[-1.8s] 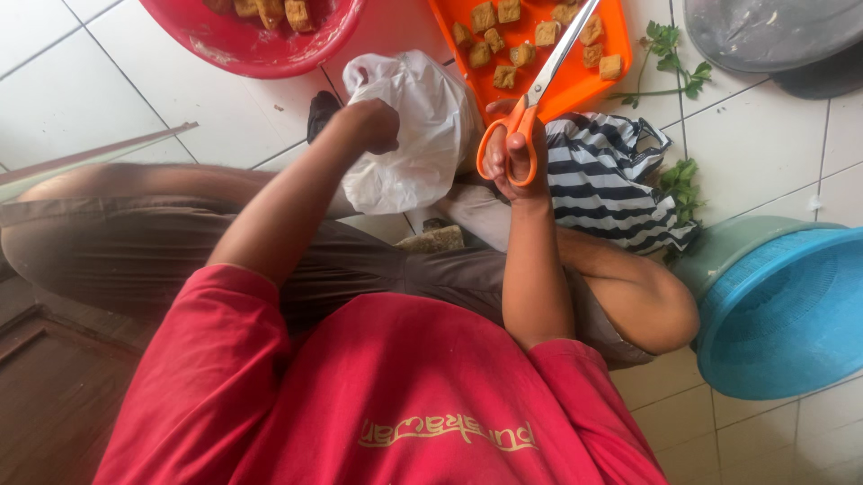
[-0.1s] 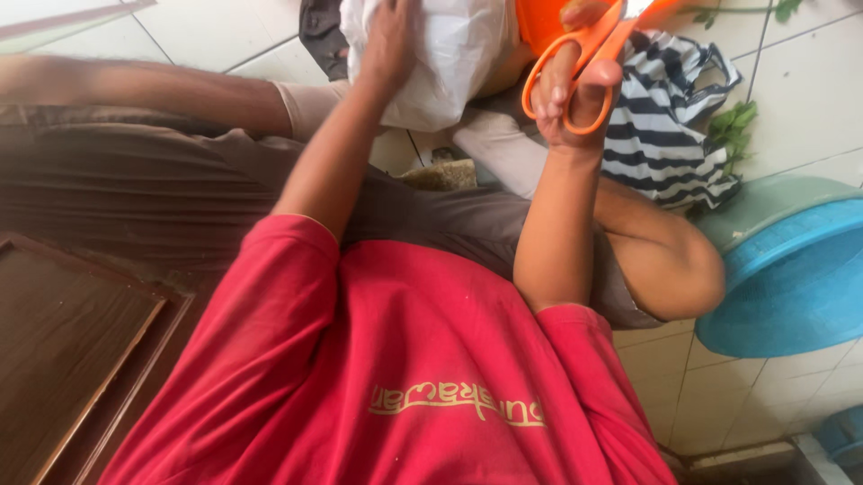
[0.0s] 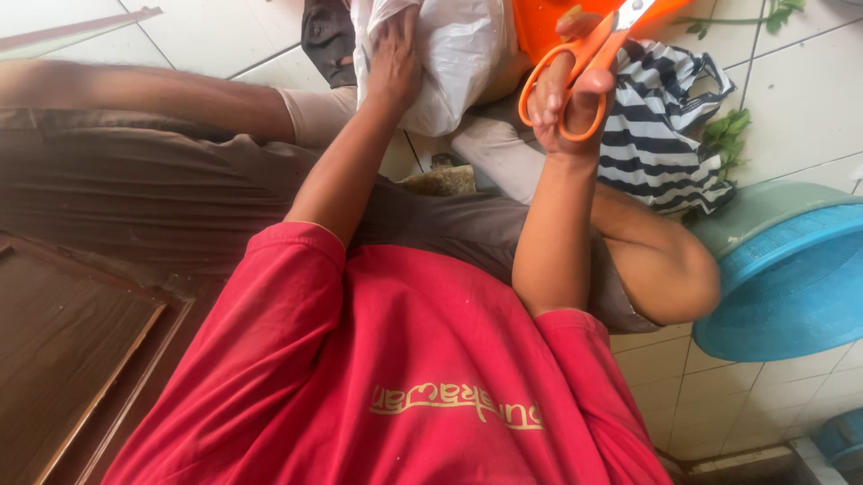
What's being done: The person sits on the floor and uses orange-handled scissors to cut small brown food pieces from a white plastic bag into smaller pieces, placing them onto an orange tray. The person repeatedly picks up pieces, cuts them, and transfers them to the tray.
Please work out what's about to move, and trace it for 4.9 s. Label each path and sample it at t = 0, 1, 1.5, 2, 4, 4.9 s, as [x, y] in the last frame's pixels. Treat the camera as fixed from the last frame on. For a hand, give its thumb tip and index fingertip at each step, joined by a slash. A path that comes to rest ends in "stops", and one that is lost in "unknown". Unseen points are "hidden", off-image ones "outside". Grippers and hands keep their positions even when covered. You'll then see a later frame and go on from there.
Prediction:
orange-handled scissors: [614, 30] [589, 26] [510, 66] [521, 87] [539, 45] [564, 18]
white plastic bag: [434, 57] [429, 48] [436, 58] [436, 58] hidden [404, 26]
left hand: [422, 33]/outside [392, 43]/[392, 43] outside unknown
right hand: [608, 91]/[564, 32] [584, 77]/[544, 30] [540, 117]/[449, 91] [534, 90]/[455, 116] [506, 76]/[493, 64] [514, 38]/[507, 31]

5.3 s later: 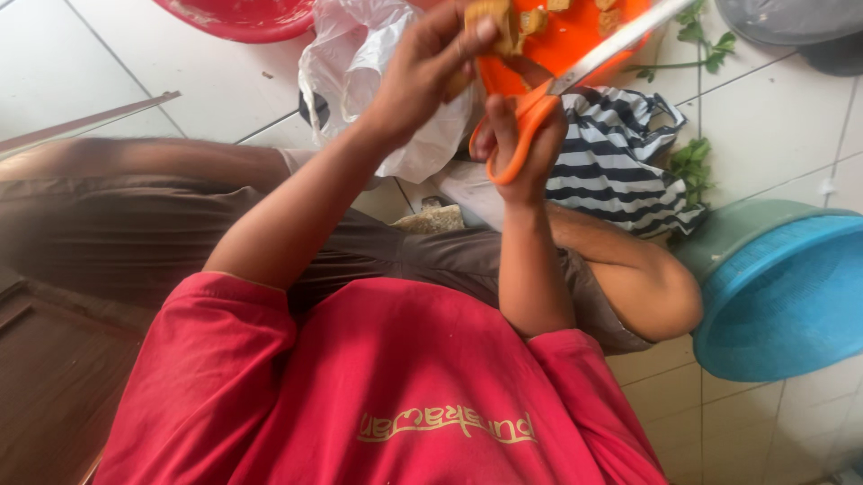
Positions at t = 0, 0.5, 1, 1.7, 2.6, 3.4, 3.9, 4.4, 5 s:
orange-handled scissors: [554, 89] [483, 146] [489, 122] [557, 93] [552, 58] [438, 22] [471, 107] [466, 118] [471, 95]
fried tofu piece: [491, 24] [501, 22] [497, 61] hidden hidden hidden hidden hidden hidden
fried tofu piece: [456, 81] [455, 74] [461, 65] [466, 56] [438, 71] hidden hidden hidden [470, 22]
left hand: [485, 34]/[498, 33] [494, 27]/[503, 39] [494, 74]/[500, 72] [479, 59]/[480, 68] [449, 54]/[457, 58] [451, 77]/[455, 64] unknown
right hand: [495, 110]/[493, 67] [504, 174]/[424, 171] [475, 192]/[439, 165] [513, 137]/[501, 122] [512, 83]/[563, 59] [426, 66]/[457, 3] [502, 173]/[421, 123] [502, 182]/[417, 131] [448, 152]/[444, 118]

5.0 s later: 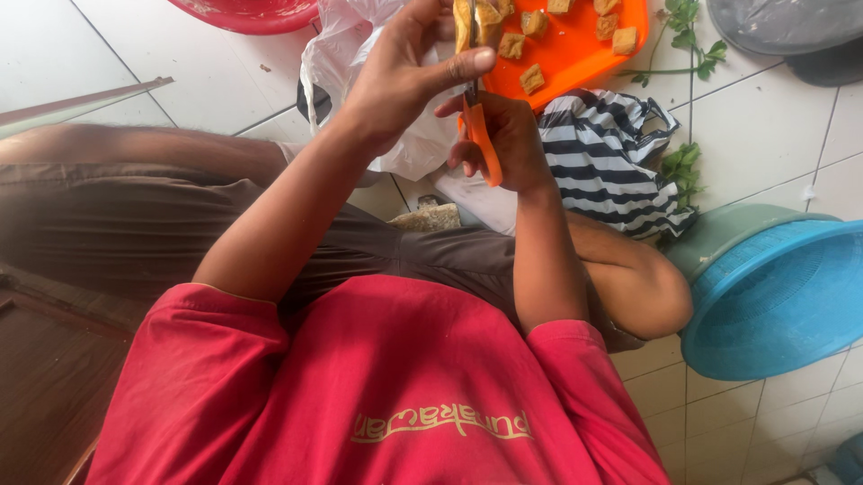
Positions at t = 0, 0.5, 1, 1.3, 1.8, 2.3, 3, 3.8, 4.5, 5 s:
orange-handled scissors: [472, 94] [474, 77] [509, 67] [517, 75] [498, 72] [550, 74] [582, 68] [506, 101] [491, 135] [502, 110]
white plastic bag: [384, 92] [384, 92] [384, 92] [400, 99] [389, 98] [408, 105] [396, 106] [405, 100] stops
fried tofu piece: [476, 20] [443, 21] hidden hidden hidden hidden hidden hidden hidden hidden
fried tofu piece: hidden hidden hidden hidden hidden hidden hidden [418, 1] outside [470, 58]
left hand: [479, 52]/[485, 13] [409, 5]/[426, 12] unknown
right hand: [448, 151]/[445, 117] [454, 121]/[447, 104] [484, 106]/[471, 84] [496, 112]/[481, 88] [484, 91]/[480, 85] [494, 92]/[515, 80] [526, 82]/[540, 70] [504, 165]/[465, 123] [543, 201]/[449, 179] [501, 183]/[465, 149]

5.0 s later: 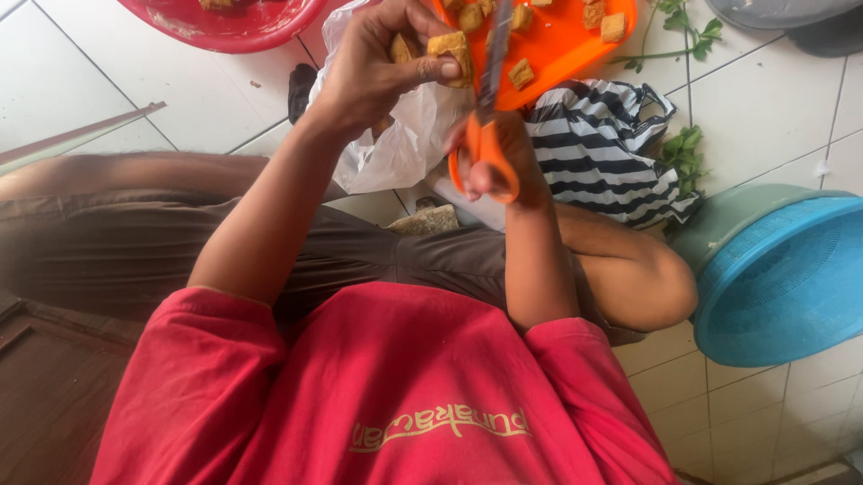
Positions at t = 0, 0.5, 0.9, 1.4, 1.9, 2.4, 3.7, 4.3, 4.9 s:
orange-handled scissors: [485, 108] [550, 67] [494, 113] [464, 139] [462, 106] [610, 75] [627, 64] [451, 138] [468, 141]
fried tofu piece: [403, 50] [476, 80] [442, 7] [450, 6] [461, 57] hidden hidden hidden hidden
fried tofu piece: hidden hidden hidden hidden hidden hidden hidden [433, 1] [444, 15]
left hand: [453, 67]/[449, 43] [479, 62]/[493, 31] [425, 5]/outside [419, 9]/outside [451, 80]/[444, 18] [379, 41]/[360, 42] [358, 132]/[361, 131] outside [429, 28]/outside
right hand: [489, 181]/[453, 149] [498, 94]/[509, 83] [516, 188]/[448, 139] [514, 207]/[426, 174] [439, 150]/[436, 129] [587, 122]/[564, 77] [607, 93]/[578, 63] [485, 205]/[402, 169] [515, 195]/[420, 176]

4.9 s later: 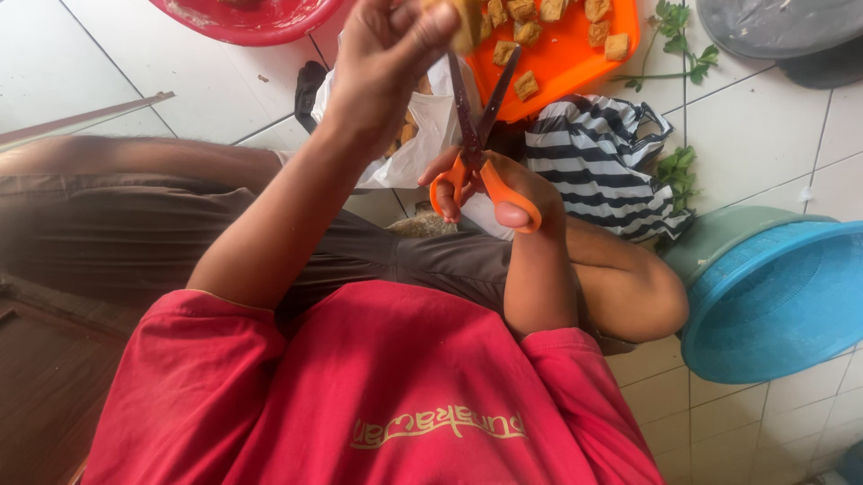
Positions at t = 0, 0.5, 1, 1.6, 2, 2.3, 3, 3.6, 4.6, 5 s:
orange-handled scissors: [473, 145] [463, 115] [561, 78] [677, 86] [663, 82] [654, 81] [629, 77] [471, 160] [485, 82] [535, 79]
fried tofu piece: [457, 22] [467, 63] hidden hidden hidden hidden hidden hidden hidden hidden
fried tofu piece: hidden hidden hidden hidden hidden hidden [385, 134] [452, 12] hidden hidden
fried tofu piece: hidden hidden hidden hidden hidden hidden hidden [390, 26] [453, 73] [472, 87]
fried tofu piece: hidden hidden hidden hidden hidden hidden hidden [411, 60] [426, 77] [431, 83]
left hand: [443, 33]/outside [472, 91]/[466, 42] [513, 24]/[507, 13] [418, 126]/[409, 117] [399, 159]/[391, 152] [424, 139]/[418, 129] [375, 138]/[367, 126] [425, 4]/[429, 44] outside [455, 64]/[469, 23]
right hand: [517, 201]/[423, 178] [442, 159]/[436, 142] [512, 93]/[514, 84] [639, 88]/[631, 77] [625, 86]/[616, 77] [618, 82]/[609, 74] [589, 90]/[580, 79] [523, 224]/[417, 187] [440, 110]/[441, 104] [490, 95]/[481, 85]

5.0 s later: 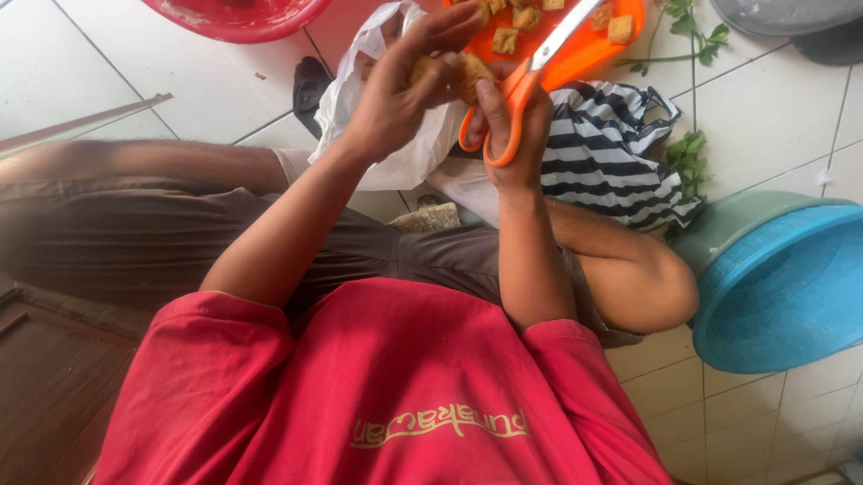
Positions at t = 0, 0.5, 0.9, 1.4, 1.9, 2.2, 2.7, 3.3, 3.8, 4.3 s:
orange-handled scissors: [534, 65] [475, 123] [465, 148] [454, 115] [487, 100] [581, 68] [522, 112] [498, 140] [481, 106] [527, 43]
fried tofu piece: [469, 75] outside [453, 3] [453, 53] [527, 75] hidden hidden hidden hidden hidden
fried tofu piece: [426, 73] [402, 28] [397, 32] [414, 72] [423, 61] [517, 37] [484, 9] [516, 74] [458, 32] hidden
left hand: [450, 52]/[464, 9] outside [424, 3]/[439, 15] [464, 86]/[457, 44] [429, 13]/[454, 9] outside outside [504, 88]/[507, 74] [454, 44]/[469, 19] [358, 72]/[366, 69]
right hand: [487, 83]/[478, 74] [505, 191]/[418, 141] [496, 189]/[407, 181] [429, 178]/[423, 153] [478, 151]/[446, 129] [538, 86]/[522, 81] [528, 190]/[463, 128] [497, 160]/[445, 182] [448, 164]/[434, 141] [488, 80]/[519, 29]

